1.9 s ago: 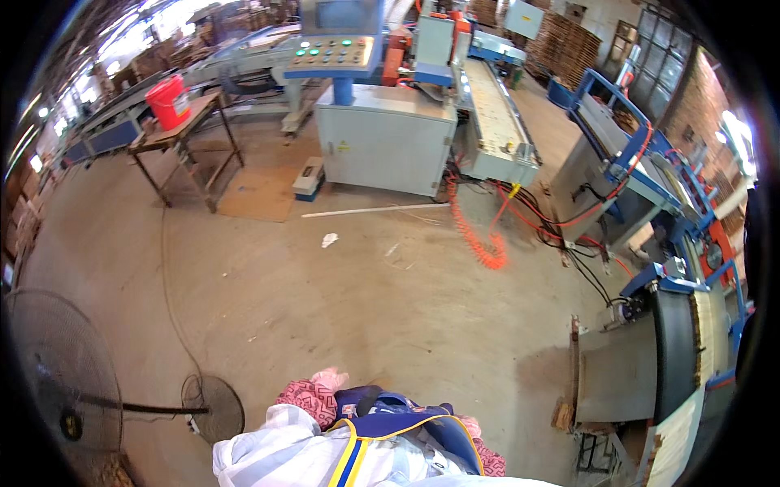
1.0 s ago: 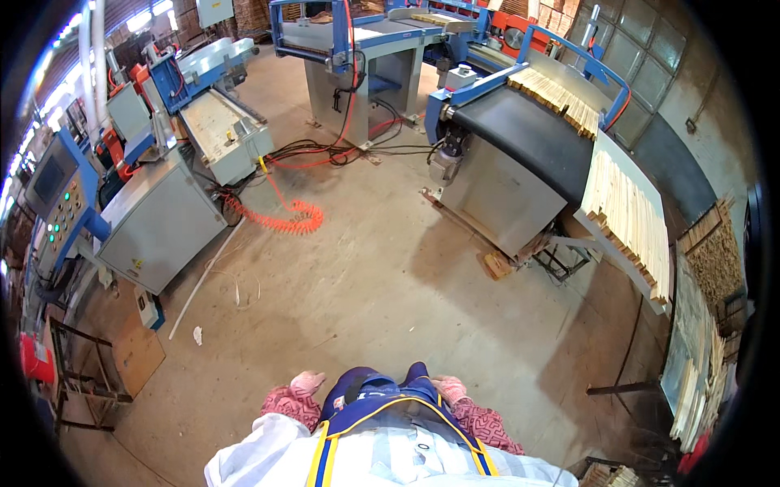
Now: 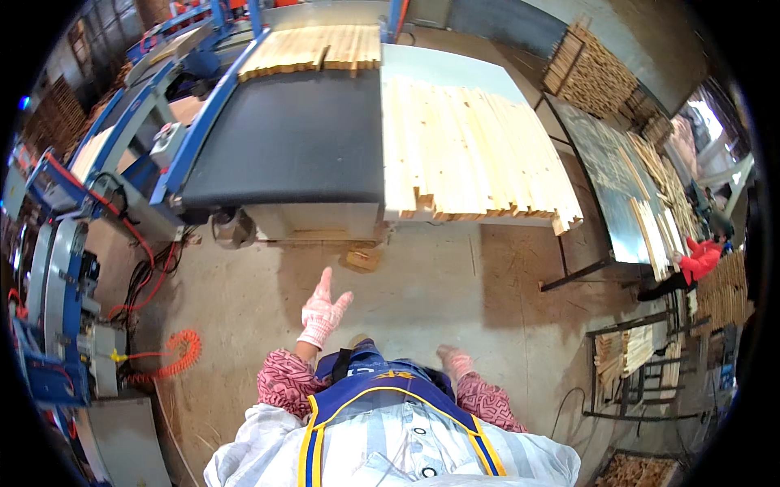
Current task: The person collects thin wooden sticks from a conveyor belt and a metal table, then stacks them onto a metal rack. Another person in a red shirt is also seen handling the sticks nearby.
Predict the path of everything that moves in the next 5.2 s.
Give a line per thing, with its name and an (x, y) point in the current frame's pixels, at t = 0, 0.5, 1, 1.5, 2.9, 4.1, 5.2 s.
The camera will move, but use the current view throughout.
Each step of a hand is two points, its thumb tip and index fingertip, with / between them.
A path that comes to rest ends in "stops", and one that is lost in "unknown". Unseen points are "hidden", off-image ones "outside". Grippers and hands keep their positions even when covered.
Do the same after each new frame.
batch of pale wooden sticks: (469, 152) (469, 152) (483, 129) (478, 130) (474, 135) stops
left hand: (350, 297)/(326, 269) (409, 216)/(386, 175) (402, 213)/(371, 181) (407, 208)/(375, 177) (405, 204)/(374, 175) (401, 205)/(373, 175) (396, 211)/(365, 177)
right hand: (440, 361)/(437, 353) (598, 245)/(603, 241) (548, 160)/(551, 167) stops

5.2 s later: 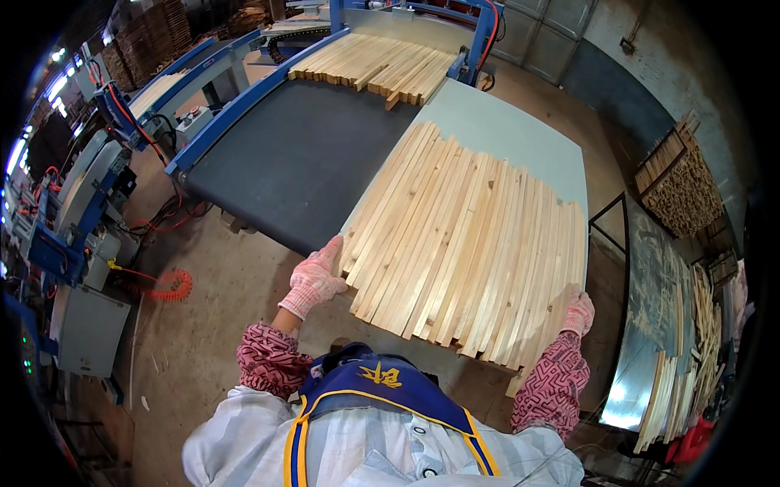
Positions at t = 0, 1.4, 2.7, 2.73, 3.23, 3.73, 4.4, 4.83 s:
batch of pale wooden sticks: (463, 246) (462, 250) (413, 219) (415, 217) (416, 224) (403, 204) stops
left hand: (344, 287)/(333, 238) (344, 288)/(333, 239) (250, 260)/(240, 235) (249, 260)/(240, 235) (268, 244)/(256, 223) (544, 308)/(560, 294) (622, 315)/(623, 302) (593, 380)/(592, 369)
right hand: (575, 284)/(577, 298) (574, 287)/(577, 298) (525, 256)/(537, 248) (525, 256)/(535, 248) (499, 301)/(508, 286) (568, 396)/(571, 385) (606, 429)/(602, 426) (638, 421)/(637, 423)

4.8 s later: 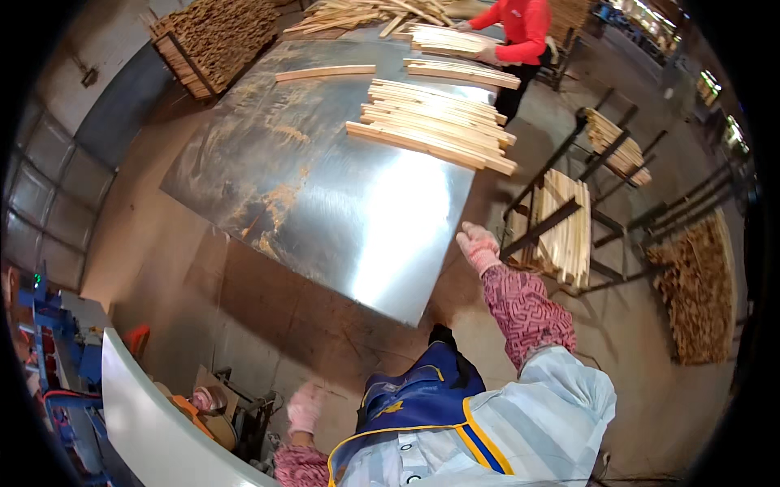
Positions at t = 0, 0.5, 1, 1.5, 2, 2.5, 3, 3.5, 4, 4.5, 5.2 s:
thin wooden stick: (427, 142) (424, 153) (331, 254) outside outside outside outside outside outside outside hidden
thin wooden stick: (417, 146) (416, 160) (336, 256) outside outside outside outside outside outside outside outside
left hand: (325, 395)/(314, 383) (396, 385)/(386, 386) (374, 342)/(347, 336) outside outside outside unknown
right hand: (460, 235)/(466, 225) (467, 173)/(466, 164) (401, 310)/(394, 287) outside outside outside outside outside outside outside outside

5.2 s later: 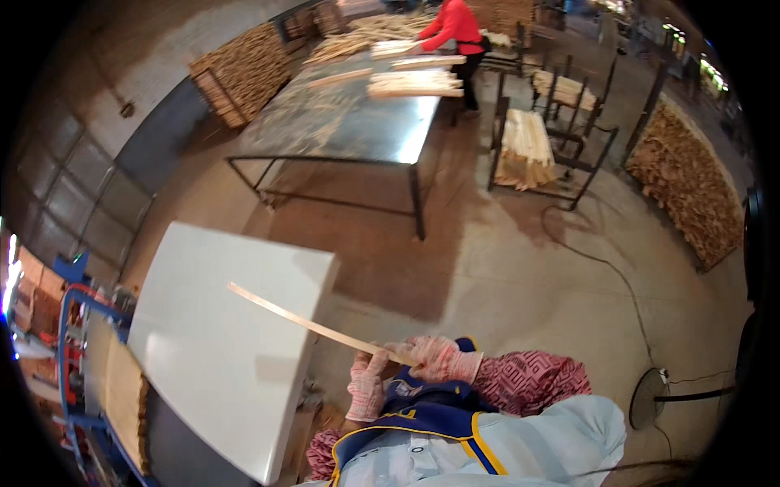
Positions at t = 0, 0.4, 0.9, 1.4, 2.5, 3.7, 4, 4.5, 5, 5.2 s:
thin wooden stick: (322, 330) (405, 211) (428, 146) (428, 128) (402, 114) (405, 117) (404, 119) (406, 111) (407, 95) (407, 95)
thin wooden stick: hidden hidden hidden hidden hidden (425, 73) (423, 74) (432, 39) (464, 67) (484, 82)
left hand: (381, 352)/(381, 344) (439, 240)/(431, 234) (456, 161)/(448, 165) (444, 128)/(439, 132) (421, 110)/(410, 116) (423, 110)/(406, 123) (421, 114)/(407, 122) (422, 105)/(403, 115) (414, 88)/(408, 87) (443, 88)/(437, 88)
right hand: (409, 372)/(383, 347) (456, 291)/(460, 269) (462, 192)/(464, 184) (491, 131)/(492, 128) (447, 108)/(445, 109) (462, 73)/(469, 73) (460, 78)/(465, 81) (459, 40)/(460, 43) (501, 48)/(502, 51) (515, 57)/(524, 56)

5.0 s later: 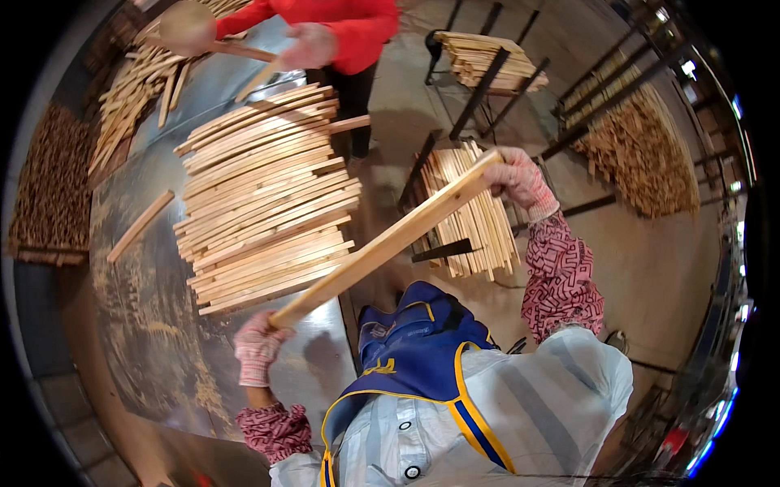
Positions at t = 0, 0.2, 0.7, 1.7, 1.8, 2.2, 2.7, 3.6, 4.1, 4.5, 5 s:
thin wooden stick: (384, 246) (415, 204) (546, 139) (507, 74) (502, 82) hidden hidden hidden hidden hidden hidden
thin wooden stick: hidden hidden hidden hidden hidden hidden hidden (257, 157) (255, 152) (237, 140) (258, 163)
left hand: (293, 327)/(274, 309) (350, 306)/(331, 294) (477, 190)/(463, 166) (433, 152)/(422, 148) (433, 152)/(423, 148) (439, 146)/(425, 151) (476, 148)/(462, 132) (364, 334)/(350, 327) (331, 271)/(320, 265) (327, 272)/(314, 268) (342, 314)/(328, 307)
right hand: (488, 163)/(479, 157) (508, 163)/(521, 141) (534, 149)/(533, 132) (500, 70)/(501, 64) (496, 79)/(498, 74) (493, 113)/(497, 98) (526, 181)/(523, 168) (337, 132)/(348, 127) (322, 137)/(326, 136) (278, 117)/(286, 126) (330, 136)/(325, 151)

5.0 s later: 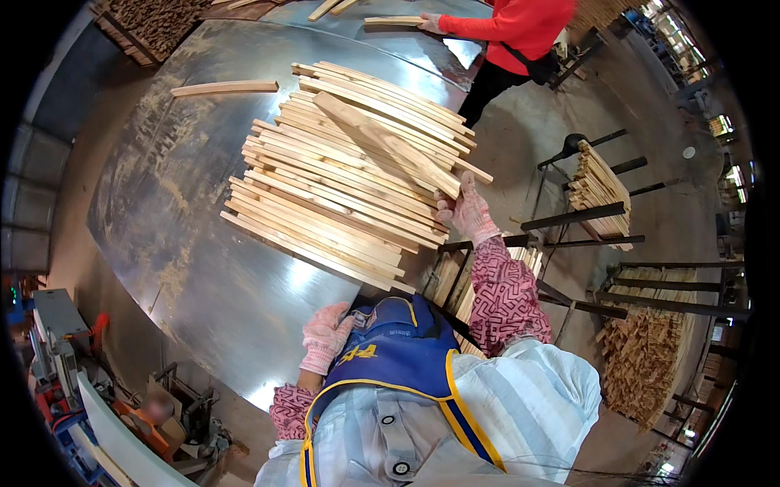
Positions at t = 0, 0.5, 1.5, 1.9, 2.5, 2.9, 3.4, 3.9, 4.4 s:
thin wooden stick: (388, 144) (382, 152) (437, 274) (592, 289) (645, 210) (609, 212) hidden hidden hidden
left hand: (352, 321)/(344, 305) (354, 309)/(347, 293) (368, 231)/(376, 223) (517, 273)/(538, 249) (518, 235)/(503, 225) (517, 240)/(506, 228) (529, 237)/(511, 231) (550, 243)/(545, 220) (352, 192)/(309, 200)
right hand: (462, 173)/(446, 180) (443, 189)/(432, 186) (487, 315)/(497, 297) (573, 290)/(581, 281) (636, 206)/(637, 198) (609, 211)/(609, 210) (584, 241)/(593, 230) (562, 218)/(563, 203) (369, 155)/(380, 139)

